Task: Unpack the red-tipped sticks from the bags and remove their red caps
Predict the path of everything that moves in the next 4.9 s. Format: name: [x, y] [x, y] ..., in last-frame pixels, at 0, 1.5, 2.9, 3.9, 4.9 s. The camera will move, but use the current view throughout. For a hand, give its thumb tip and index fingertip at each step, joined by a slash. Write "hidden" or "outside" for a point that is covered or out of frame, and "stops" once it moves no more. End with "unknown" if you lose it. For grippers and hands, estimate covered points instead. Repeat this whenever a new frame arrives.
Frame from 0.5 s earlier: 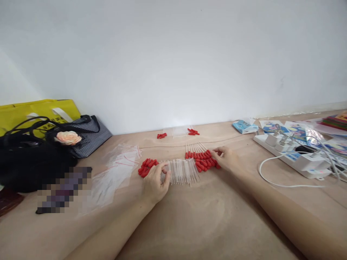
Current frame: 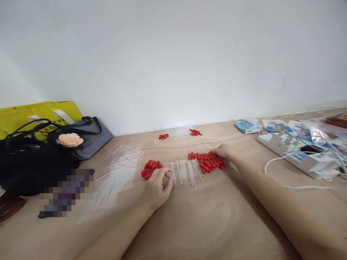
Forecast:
clear stick: [208, 148] [171, 176] [166, 161] hidden hidden
red cap: [214, 154] [197, 175] [218, 150] hidden hidden
clear stick: hidden hidden hidden [193, 158] [181, 183]
red cap: hidden hidden hidden [204, 166] [191, 181]
left hand: [170, 178]/[171, 171] [172, 179]/[176, 179] [168, 162]/[168, 158] [175, 174]/[175, 162] [184, 183]/[188, 183]
right hand: [212, 150]/[216, 155] [198, 176]/[195, 176] [215, 151]/[217, 153] [199, 162]/[201, 165] [191, 183]/[190, 182]

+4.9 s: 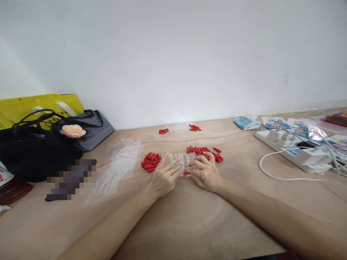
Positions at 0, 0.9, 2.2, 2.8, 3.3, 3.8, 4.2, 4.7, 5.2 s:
clear stick: [178, 173] [163, 156] hidden hidden hidden hidden hidden hidden hidden
red cap: [187, 173] [214, 142] hidden hidden hidden hidden hidden hidden hidden
clear stick: hidden hidden hidden [178, 174] [177, 175] [177, 178] [177, 178] [173, 168] hidden
red cap: hidden hidden hidden [186, 174] [186, 175] [186, 177] [187, 177] [196, 163] [213, 143]
left hand: [181, 173]/[185, 174] [162, 159]/[166, 154] [166, 157]/[167, 152] [180, 175]/[184, 172] [179, 174]/[184, 174] [180, 177]/[185, 176] [181, 177]/[184, 175] [171, 169]/[174, 168] unknown
right hand: [188, 174]/[187, 173] [215, 145]/[215, 142] unknown

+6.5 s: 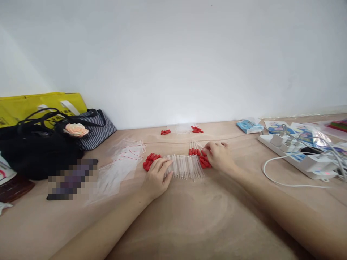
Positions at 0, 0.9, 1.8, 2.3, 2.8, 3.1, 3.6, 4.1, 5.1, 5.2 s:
clear stick: [201, 147] [182, 175] [181, 178] [172, 171] [166, 153] [170, 157] [170, 162] hidden hidden hidden
red cap: [207, 151] [190, 175] [191, 178] [201, 172] [215, 143] [218, 147] hidden hidden hidden hidden
clear stick: hidden hidden hidden hidden hidden hidden hidden [200, 141] [183, 176] [181, 177]
red cap: hidden hidden hidden hidden hidden hidden hidden [206, 147] [191, 176] [191, 176]
left hand: [171, 172]/[175, 162] [183, 177]/[186, 175] [184, 178]/[187, 178] [176, 172]/[178, 173] [165, 157]/[168, 158] [169, 159]/[170, 157] [171, 161]/[170, 158] [174, 166]/[176, 163] [183, 177]/[187, 176] [183, 177]/[186, 177]
right hand: [206, 151]/[206, 153] [191, 175]/[189, 172] [193, 179]/[192, 180] [202, 175]/[198, 174] [213, 145]/[214, 144] [213, 150]/[217, 150] [203, 150]/[206, 150] [204, 146]/[206, 148] [192, 176]/[191, 175] [192, 177]/[192, 176]

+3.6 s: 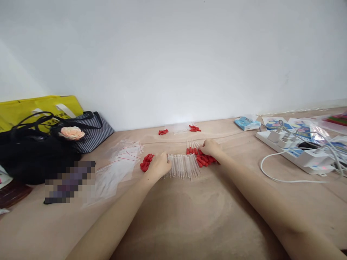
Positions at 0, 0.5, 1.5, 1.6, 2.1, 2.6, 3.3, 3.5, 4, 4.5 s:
clear stick: hidden [197, 140] [179, 176] [178, 177] [177, 178] [170, 169] [181, 155] [183, 158] hidden hidden
red cap: hidden [203, 145] [188, 175] [188, 176] [188, 177] [197, 162] [206, 144] [205, 146] hidden hidden
clear stick: hidden hidden hidden hidden hidden hidden hidden hidden [196, 144] [187, 157]
red cap: hidden hidden hidden hidden hidden hidden hidden hidden [198, 150] [199, 157]
left hand: [168, 161]/[167, 158] [170, 167]/[173, 163] [180, 177]/[183, 176] [180, 177]/[183, 177] [179, 179]/[184, 176] [169, 172]/[173, 171] [182, 160]/[182, 153] [184, 161]/[185, 154] [170, 159]/[172, 155] [169, 169]/[170, 157]
right hand: [201, 149]/[203, 149] [201, 145]/[203, 147] [189, 176]/[188, 174] [189, 177]/[189, 176] [190, 179]/[190, 179] [199, 168]/[196, 168] [204, 147]/[205, 146] [202, 148]/[203, 149] [199, 149]/[202, 151] [199, 159]/[201, 161]

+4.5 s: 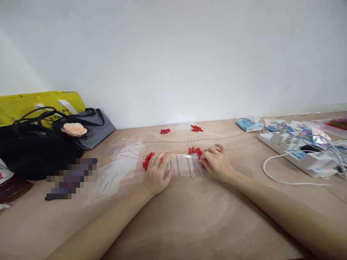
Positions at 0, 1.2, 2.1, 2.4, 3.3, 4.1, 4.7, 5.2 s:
clear stick: [190, 156] [178, 174] [164, 158] [165, 159] hidden hidden hidden hidden
red cap: [202, 157] [195, 174] [208, 145] [208, 143] hidden hidden hidden hidden
clear stick: hidden hidden hidden hidden [196, 144] [185, 175] [182, 177] [184, 179]
red cap: hidden hidden hidden hidden [199, 150] [195, 174] [192, 177] [193, 178]
left hand: [172, 168]/[173, 156] [175, 174]/[181, 175] [167, 162]/[165, 158] [166, 159]/[165, 160] [164, 165]/[166, 165] [183, 176]/[187, 172] [181, 178]/[186, 176] [181, 179]/[186, 179]
right hand: [202, 158]/[203, 161] [197, 175]/[196, 177] [205, 148]/[206, 149] [203, 145]/[206, 148] [197, 148]/[200, 149] [193, 175]/[194, 175] [193, 178]/[193, 176] [195, 179]/[195, 179]

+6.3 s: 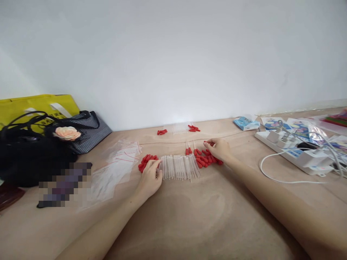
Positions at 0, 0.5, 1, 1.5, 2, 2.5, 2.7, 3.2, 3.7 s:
clear stick: [194, 145] [194, 145] [193, 149] [191, 154] [182, 180] [184, 178] [181, 182] [169, 176] [170, 167]
red cap: [196, 152] [196, 152] [197, 156] [200, 163] [192, 179] [194, 177] [190, 182] [203, 171] [217, 148]
left hand: [159, 170]/[163, 161] [157, 169]/[162, 164] [157, 168]/[160, 165] [165, 171]/[169, 167] [182, 181]/[184, 179] [178, 179]/[184, 177] [181, 181]/[185, 180] [170, 177]/[174, 179] [166, 172]/[173, 166]
right hand: [205, 144]/[205, 145] [198, 144]/[201, 147] unknown

